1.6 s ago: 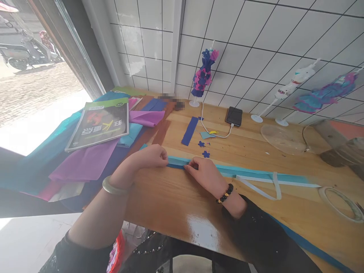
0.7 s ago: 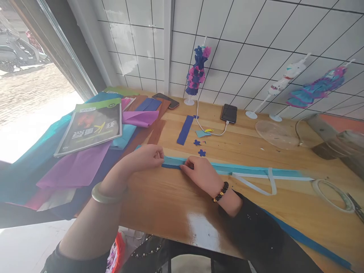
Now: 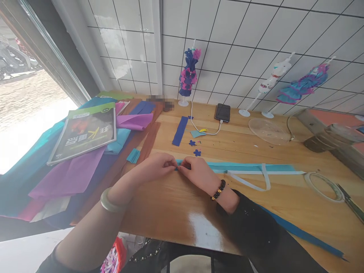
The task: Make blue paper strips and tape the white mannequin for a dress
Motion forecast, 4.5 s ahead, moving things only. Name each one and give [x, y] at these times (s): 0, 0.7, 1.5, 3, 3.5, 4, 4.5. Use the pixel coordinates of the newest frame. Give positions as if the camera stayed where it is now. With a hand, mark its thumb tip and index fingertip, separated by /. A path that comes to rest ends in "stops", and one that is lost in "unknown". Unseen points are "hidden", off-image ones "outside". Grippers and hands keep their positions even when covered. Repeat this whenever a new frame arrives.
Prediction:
dark blue paper strip: [284, 224] [188, 169] [196, 169] stops
left hand: [175, 167]/[177, 170] [174, 166]/[179, 166] [177, 166]/[180, 169] [178, 165]/[178, 168] [181, 165]/[181, 163] [179, 161]/[180, 160] [182, 158]/[182, 156]
right hand: [180, 167]/[182, 171] [195, 164]/[194, 168] [209, 168]/[213, 177] [209, 167]/[213, 174] stops

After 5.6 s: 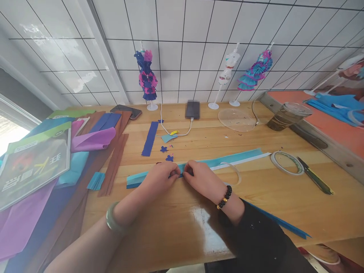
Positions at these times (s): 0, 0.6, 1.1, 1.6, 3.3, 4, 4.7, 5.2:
dark blue paper strip: [181, 175] [187, 174] [184, 173] [194, 173] [204, 177] [202, 177] [196, 174] [198, 174]
white tape backing strip: [239, 178] [239, 178] [239, 178] [239, 178] hidden [266, 173] stops
left hand: [175, 175]/[179, 177] [175, 175]/[180, 177] [177, 175]/[184, 171] [177, 175]/[185, 171] [176, 175]/[182, 168] [174, 175]/[187, 170] [173, 176]/[183, 172] [174, 175]/[184, 171]
right hand: [187, 173]/[186, 175] [185, 164]/[188, 169] [188, 161]/[191, 164] [201, 165]/[206, 170] unknown

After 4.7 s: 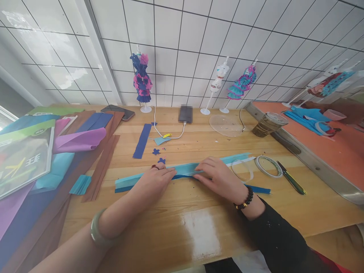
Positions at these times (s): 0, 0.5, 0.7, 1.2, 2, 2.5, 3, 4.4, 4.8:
dark blue paper strip: [188, 177] [190, 177] [190, 177] [192, 178] [193, 176] [195, 174] [200, 171] [207, 171] [204, 172]
left hand: [165, 179]/[175, 175] [165, 178]/[176, 174] [166, 178]/[176, 174] [167, 178]/[175, 176] [166, 178]/[175, 177] [168, 178]/[178, 176] [192, 170]/[193, 172] [201, 171]/[199, 174] [201, 171]/[199, 173]
right hand: [198, 176]/[197, 172] [204, 179]/[202, 177] [201, 177]/[200, 177] [215, 180]/[213, 183] [234, 176]/[238, 176] [238, 170]/[240, 170] [237, 165]/[235, 166] [223, 161]/[219, 165] [211, 170]/[212, 174]

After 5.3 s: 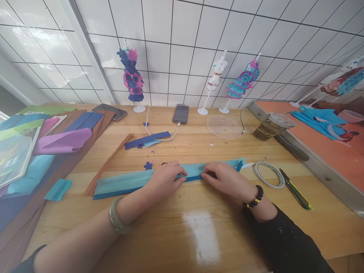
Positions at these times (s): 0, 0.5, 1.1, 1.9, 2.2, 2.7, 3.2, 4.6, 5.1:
dark blue paper strip: [191, 179] [179, 181] [180, 181] [179, 182] [176, 182] [177, 182] [191, 178] [211, 171] [228, 173]
left hand: [184, 178]/[186, 178] [175, 169]/[180, 167] [175, 180]/[174, 179] [168, 185]/[163, 180] [153, 186]/[148, 176] [169, 184]/[158, 174] [187, 178]/[176, 170] [211, 175]/[206, 174] unknown
right hand: [204, 174]/[207, 180] [204, 174]/[208, 179] [204, 174]/[208, 179] [205, 173]/[211, 178] [205, 173]/[210, 178] [205, 173]/[210, 178] [206, 173]/[210, 178] [219, 173]/[215, 173] [243, 178]/[231, 166]

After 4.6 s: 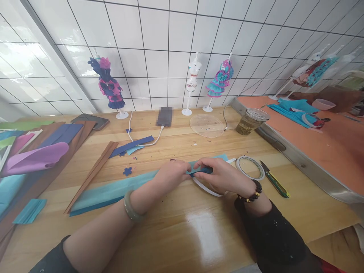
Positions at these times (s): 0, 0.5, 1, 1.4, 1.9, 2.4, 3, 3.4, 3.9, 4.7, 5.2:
dark blue paper strip: [192, 172] [199, 174] [198, 174] [196, 173] [196, 171] [197, 171] [196, 187] [193, 190] stops
white tape backing strip: [209, 191] [209, 191] [209, 191] [209, 191] [209, 191] [209, 191] [210, 191] [200, 174] [219, 164] [230, 162] [226, 163]
right hand: [198, 174]/[195, 173] [211, 178]/[203, 167] [217, 167]/[211, 166] [227, 159]/[222, 153] [232, 153]/[227, 144] [234, 153]/[230, 145] [198, 180]/[206, 184] [207, 175]/[212, 180] [235, 160]/[236, 167] [237, 148]/[234, 144] [231, 157]/[227, 156]

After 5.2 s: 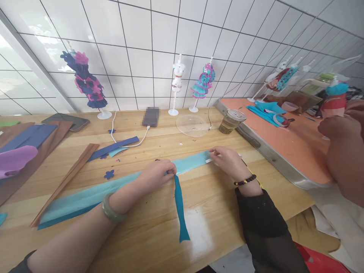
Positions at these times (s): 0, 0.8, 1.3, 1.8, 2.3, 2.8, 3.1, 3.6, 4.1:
dark blue paper strip: [178, 190] [178, 189] [178, 189] [184, 185] [180, 172] stops
white tape backing strip: [209, 161] [221, 162] [241, 161] stops
right hand: [214, 155]/[210, 154] [231, 145]/[227, 139] [177, 190]/[176, 178] [179, 179]/[174, 178] [185, 167]/[185, 166] [206, 151]/[203, 150] [213, 150]/[211, 148] [211, 157]/[210, 154] [211, 158]/[209, 154]

